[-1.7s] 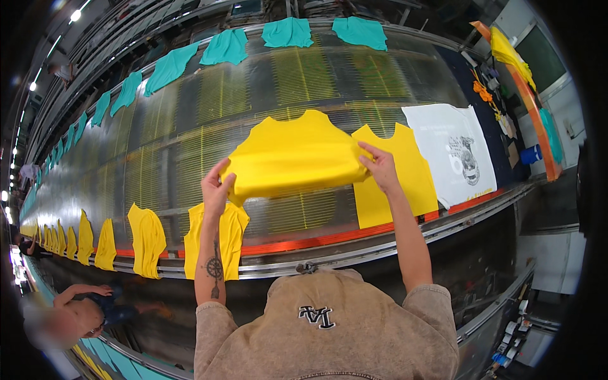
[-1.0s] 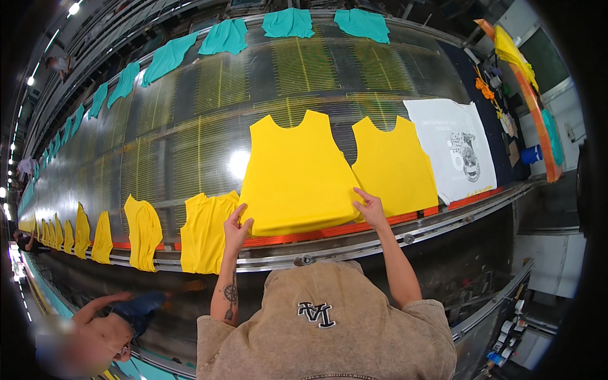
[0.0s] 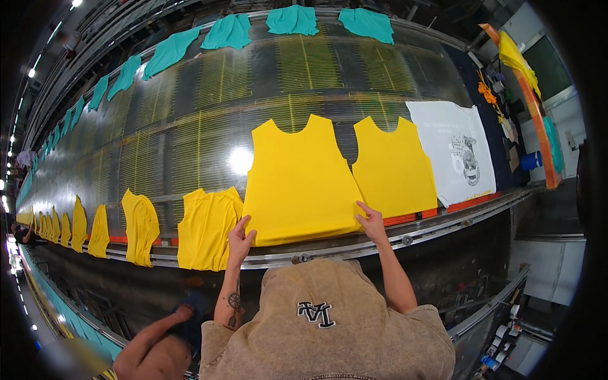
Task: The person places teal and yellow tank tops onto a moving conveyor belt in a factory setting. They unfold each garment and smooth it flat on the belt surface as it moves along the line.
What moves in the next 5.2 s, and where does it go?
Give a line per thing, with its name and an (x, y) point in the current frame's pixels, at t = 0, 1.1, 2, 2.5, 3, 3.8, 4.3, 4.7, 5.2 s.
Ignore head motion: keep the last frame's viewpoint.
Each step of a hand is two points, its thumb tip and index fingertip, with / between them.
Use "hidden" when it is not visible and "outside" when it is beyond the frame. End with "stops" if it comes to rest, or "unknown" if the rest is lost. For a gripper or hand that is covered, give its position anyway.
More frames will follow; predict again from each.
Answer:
left hand: (255, 231)/(248, 216) (256, 238)/(250, 223) (257, 239)/(251, 223) (256, 238)/(251, 223) (257, 238)/(251, 223) (257, 235)/(253, 222) (251, 232)/(251, 226) (248, 233)/(247, 229) (248, 198)/(242, 197)
right hand: (356, 217)/(357, 202) (354, 222)/(356, 208) (354, 225)/(355, 211) (353, 226)/(355, 211) (352, 226)/(355, 211) (354, 222)/(354, 212) (356, 220)/(355, 217) (358, 223)/(361, 220) (357, 184)/(360, 183)

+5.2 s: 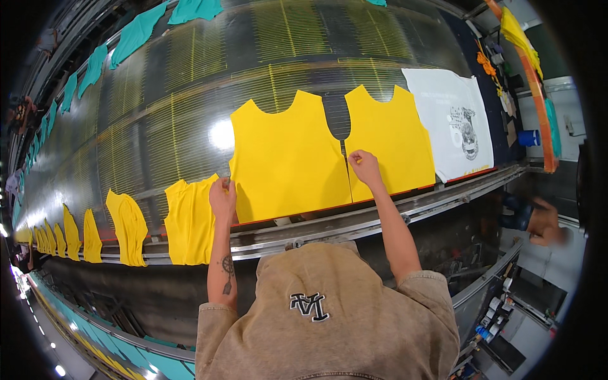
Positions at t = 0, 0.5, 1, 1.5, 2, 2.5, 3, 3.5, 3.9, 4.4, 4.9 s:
left hand: (233, 183)/(227, 182) (235, 174)/(230, 176) (232, 173)/(232, 173) (233, 174)/(233, 168) stops
right hand: (350, 159)/(353, 158) (340, 157)/(346, 158) (340, 155)/(340, 153) (339, 153)/(338, 149) (339, 155)/(339, 148) (340, 157)/(340, 149) (340, 158)/(340, 150) (340, 159)/(341, 150) (342, 155)/(342, 149) (342, 155)/(342, 149) (334, 157)/(335, 147)

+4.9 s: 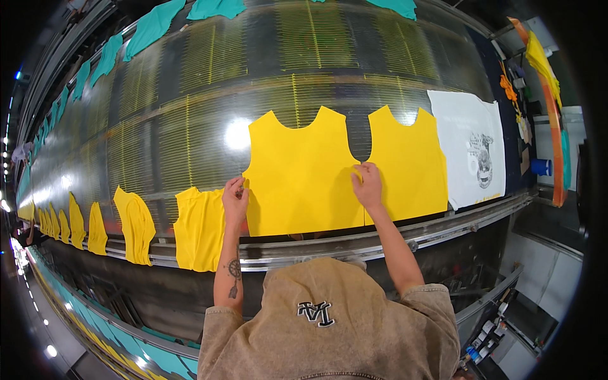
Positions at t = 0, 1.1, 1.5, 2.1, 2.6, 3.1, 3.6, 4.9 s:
yellow tank top: (199, 229) (199, 229) (199, 229) (192, 240) (171, 251) (162, 259) (125, 281) (131, 149)
left hand: (246, 189)/(244, 179) (267, 247)/(255, 241) (263, 250)/(253, 242) (190, 253)/(183, 250) (178, 245)/(183, 245) (177, 255)/(185, 244) (129, 248)/(133, 244) (100, 148)/(101, 128)
right hand: (351, 177)/(353, 167) (268, 181)/(260, 157) (282, 234)/(268, 215) (266, 248)/(275, 244) (242, 256)/(249, 255) (257, 251)/(240, 241) (233, 259)/(234, 251) (206, 110)/(213, 90)

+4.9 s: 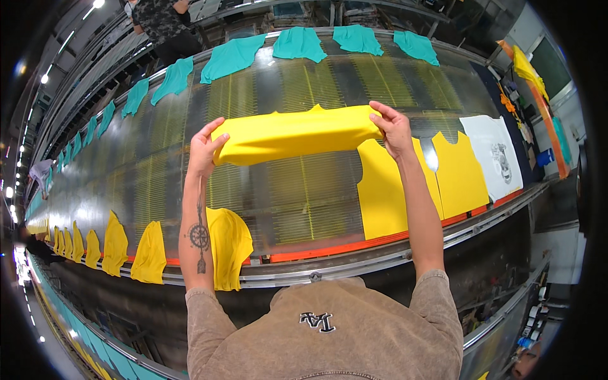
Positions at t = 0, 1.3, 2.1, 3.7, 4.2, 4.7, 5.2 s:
yellow tank top: (298, 135) (308, 203) stops
left hand: (229, 137)/(224, 120) (268, 248)/(258, 230) (268, 252)/(260, 234) (269, 259)/(261, 241) stops
right hand: (371, 116)/(370, 104) (364, 232)/(365, 220) (364, 235)/(365, 222) (363, 243)/(364, 229) stops

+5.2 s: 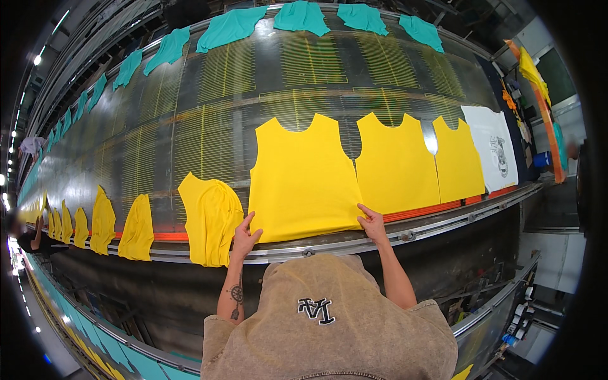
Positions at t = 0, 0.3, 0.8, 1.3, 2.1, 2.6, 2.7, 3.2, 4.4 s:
left hand: (262, 231)/(254, 213) (262, 230)/(257, 215) (257, 229)/(257, 227) (255, 230)/(254, 229) (254, 182)/(246, 184) (251, 181)/(248, 183) (251, 181)/(248, 184) (252, 182)/(252, 179) (256, 244)/(249, 238)
right hand: (358, 218)/(358, 205) (357, 217)/(357, 210) (360, 217)/(359, 215) (362, 220)/(364, 217) (355, 169)/(359, 169) (353, 170)/(357, 172) (353, 170)/(357, 171) (353, 168)/(355, 168) (296, 205)/(284, 181)

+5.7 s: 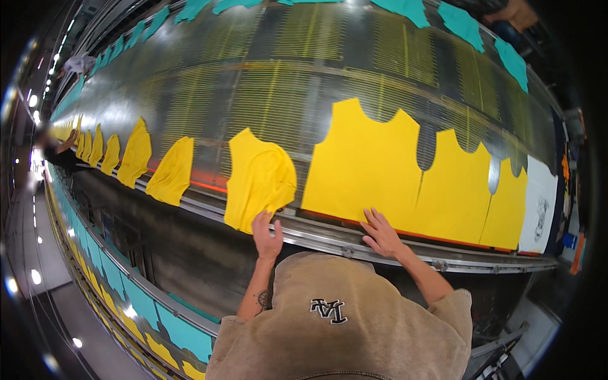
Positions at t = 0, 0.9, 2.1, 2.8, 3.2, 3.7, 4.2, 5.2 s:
yellow tank top: (259, 180) (255, 188) (199, 205) (181, 190) (219, 120) (229, 88) (247, 131) (256, 146)
left hand: (274, 221)/(267, 213) (225, 189)/(235, 184) (160, 180)/(163, 180) (150, 160)/(151, 150) (173, 98)/(176, 85) (179, 87)/(181, 72) (203, 147)/(203, 130) (214, 176)/(214, 160)
right hand: (362, 236)/(362, 219) (314, 205)/(307, 197) (307, 216)/(307, 206) (271, 192)/(286, 176) (293, 98)/(309, 85) (302, 81)/(320, 61) (304, 159)/(317, 142) (303, 193)/(317, 176)

